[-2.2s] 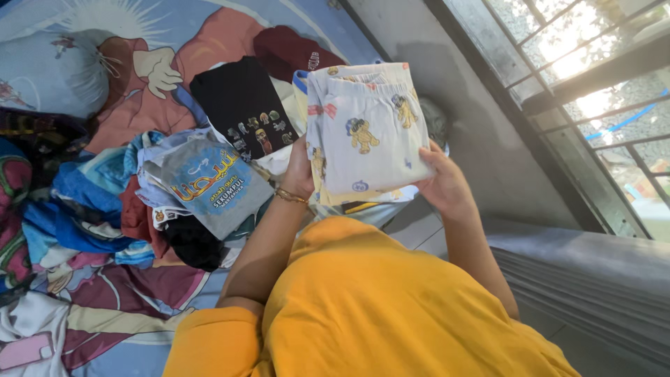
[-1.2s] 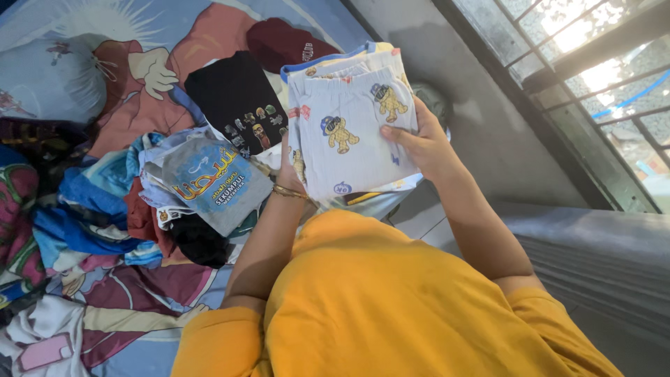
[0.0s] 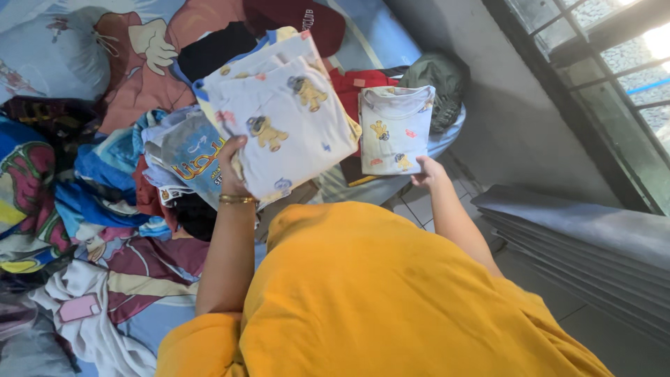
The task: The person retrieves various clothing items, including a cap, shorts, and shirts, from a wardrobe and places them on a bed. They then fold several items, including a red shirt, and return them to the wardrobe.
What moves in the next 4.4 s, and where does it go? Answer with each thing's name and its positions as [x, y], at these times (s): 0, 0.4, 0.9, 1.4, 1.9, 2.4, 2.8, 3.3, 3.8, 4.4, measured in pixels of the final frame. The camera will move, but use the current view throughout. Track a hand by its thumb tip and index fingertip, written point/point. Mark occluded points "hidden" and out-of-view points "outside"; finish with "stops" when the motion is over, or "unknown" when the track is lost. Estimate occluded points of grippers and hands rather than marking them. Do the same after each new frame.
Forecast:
stack of folded clothes with white bear-print shorts: [281, 117] [300, 117] [333, 124] [331, 126] [325, 125] [324, 104] [358, 145] hidden hidden hidden
folded white bear-print shirt: [396, 130] [399, 128] [461, 46] [358, 106] [341, 73] [351, 84] [382, 138] [468, 216] [567, 349] outside
left hand: [242, 141]/[261, 125] [273, 131]/[282, 120] [293, 127]/[300, 119] [299, 111]/[321, 107] [297, 102]/[326, 100] [294, 105]/[315, 97] [304, 96]/[333, 94] [447, 202]/[474, 182] [541, 317]/[560, 310] outside
right hand: [413, 153]/[409, 157] [408, 144]/[405, 146] [493, 84]/[496, 38] [397, 121]/[394, 96] [379, 88]/[381, 46] [387, 110]/[401, 61] [459, 175]/[416, 131] [537, 268]/[560, 251] outside outside

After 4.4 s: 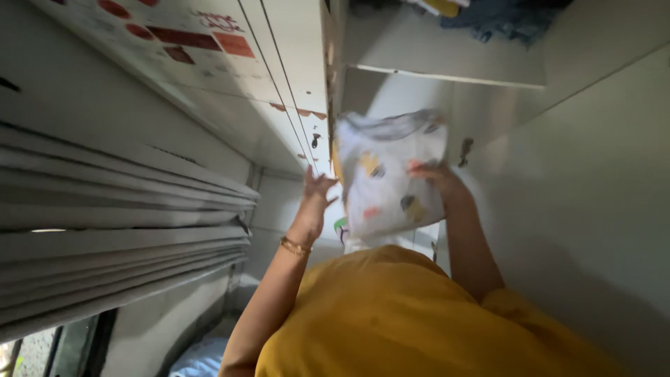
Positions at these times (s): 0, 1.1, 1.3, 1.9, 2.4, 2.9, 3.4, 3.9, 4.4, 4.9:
folded white bear-print shirt: [392, 175] [373, 117] [376, 113] [376, 113] [376, 113] hidden hidden hidden hidden hidden
left hand: [330, 183]/[310, 169] [281, 174]/[286, 173] [289, 172]/[294, 170] [298, 155]/[300, 146] [279, 216]/[255, 200] outside outside outside outside outside
right hand: [412, 174]/[409, 163] [379, 113]/[381, 115] [388, 112]/[387, 127] [341, 145]/[342, 136] [273, 212]/[256, 182] outside outside outside outside outside

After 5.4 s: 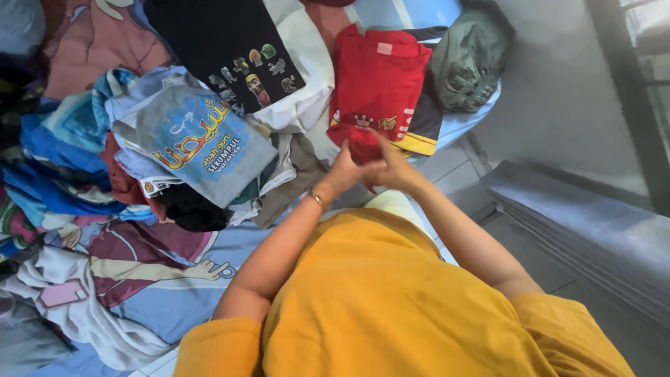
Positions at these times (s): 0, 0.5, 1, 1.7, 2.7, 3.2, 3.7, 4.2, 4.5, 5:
red Mixue T-shirt: [379, 84] [376, 85] [345, 124] [336, 165] [355, 148] [366, 142] [403, 117] [299, 141] stops
red shorts: [361, 147] [307, 184] [323, 203] [296, 259] [296, 259] [296, 259] [296, 259] [335, 172] [335, 172] [353, 166]
left hand: [377, 165]/[366, 140] [309, 162]/[305, 157] [302, 124]/[332, 110] [347, 184]/[356, 193] [298, 168]/[302, 162] [310, 145]/[319, 143] [277, 49]/[267, 60] [322, 158]/[314, 152] [334, 172]/[340, 167] [290, 158]/[297, 151]
right hand: [361, 174]/[366, 132] [381, 121]/[397, 112] [351, 182]/[351, 178] [365, 164]/[362, 158] [415, 133]/[417, 113] [455, 166]/[456, 161] [595, 91]/[595, 81] [348, 171]/[358, 161] [341, 174]/[338, 160] [432, 130]/[411, 116]

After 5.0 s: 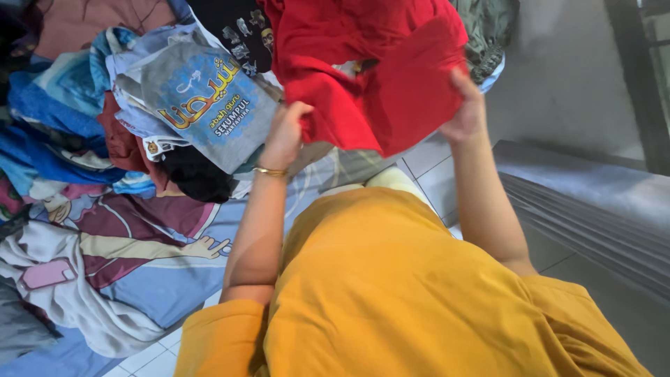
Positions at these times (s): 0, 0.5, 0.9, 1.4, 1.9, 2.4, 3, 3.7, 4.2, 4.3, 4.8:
red shorts: [382, 99] [411, 79] [473, 133] [484, 160] [352, 140] [332, 108] [371, 138] [362, 105] [340, 117] [353, 104] [449, 98]
left hand: [307, 110]/[313, 104] [297, 117]/[302, 117] [360, 125]/[351, 96] [415, 130]/[413, 112] [379, 119]/[394, 112] [352, 113]/[359, 109] [351, 95]/[343, 86] [332, 67]/[345, 61] [285, 75]/[311, 66] [266, 68]/[289, 57] [315, 52]/[308, 45]
right hand: [457, 72]/[434, 60] [535, 77]/[524, 35] [580, 81]/[558, 68] [653, 88]/[634, 65] [390, 134]/[394, 113] [376, 132]/[379, 122] [442, 73]/[434, 72] [425, 161]/[404, 145] [407, 127]/[401, 89] [450, 108]/[443, 80] [555, 73]/[586, 55]

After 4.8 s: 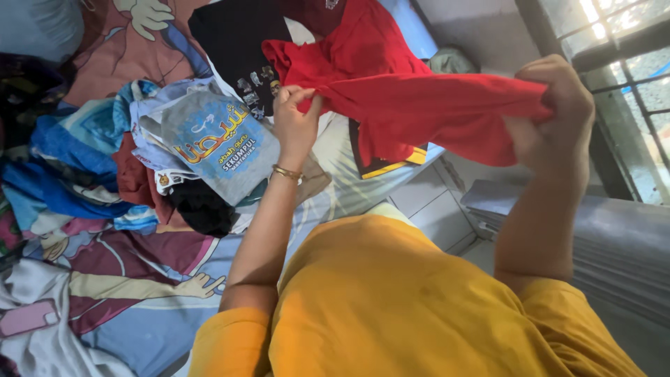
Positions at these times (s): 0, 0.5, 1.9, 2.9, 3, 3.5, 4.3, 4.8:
red Mixue T-shirt: [354, 47] [354, 47] [354, 47] [354, 47] [354, 47] [354, 47] [354, 47] [374, 50]
red shorts: [429, 113] [452, 134] [393, 152] [391, 148] [395, 152] [372, 158] [370, 154] [370, 161]
left hand: [320, 94]/[314, 89] [378, 133]/[372, 90] [351, 133]/[351, 130] [356, 159]/[361, 142] [357, 156]/[353, 138] [352, 158]/[347, 153] [318, 115]/[281, 120] [338, 116]/[333, 111]
right hand: [506, 101]/[525, 88] [518, 120]/[538, 95] [443, 140]/[443, 137] [439, 133]/[442, 129] [448, 139]/[449, 137] [396, 149]/[405, 141] [394, 155]/[394, 150] [383, 137]/[393, 118]

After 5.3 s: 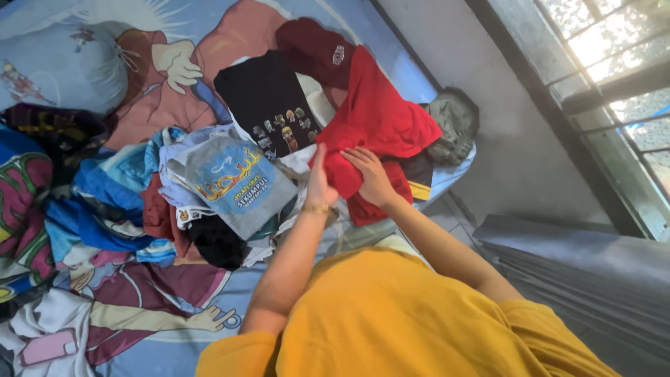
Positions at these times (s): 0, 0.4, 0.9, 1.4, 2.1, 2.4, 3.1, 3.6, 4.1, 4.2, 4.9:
red Mixue T-shirt: [372, 126] [375, 107] [388, 105] [429, 128] [370, 185] [368, 185] [392, 169] [410, 170] [409, 170] [410, 167] [375, 119]
red shorts: [375, 201] [375, 201] [375, 201] [375, 201] hidden hidden hidden hidden hidden hidden [384, 187]
left hand: [319, 151]/[333, 145] [370, 90]/[376, 86] [422, 64]/[386, 47] [457, 82]/[469, 86] [311, 196]/[310, 196] [305, 195]/[305, 195] [356, 187]/[362, 212] [392, 213]/[386, 208] [385, 190]/[378, 193] [392, 192]/[378, 187] [334, 149]/[339, 145]
right hand: [354, 182]/[343, 155] [368, 166]/[393, 133] [371, 164]/[382, 160] [378, 187]/[380, 151] [433, 183]/[440, 170] [423, 185]/[419, 175] [413, 177]/[410, 174] [433, 184]/[436, 174] [408, 205]/[400, 217] [403, 205]/[394, 218] [401, 189]/[421, 187]

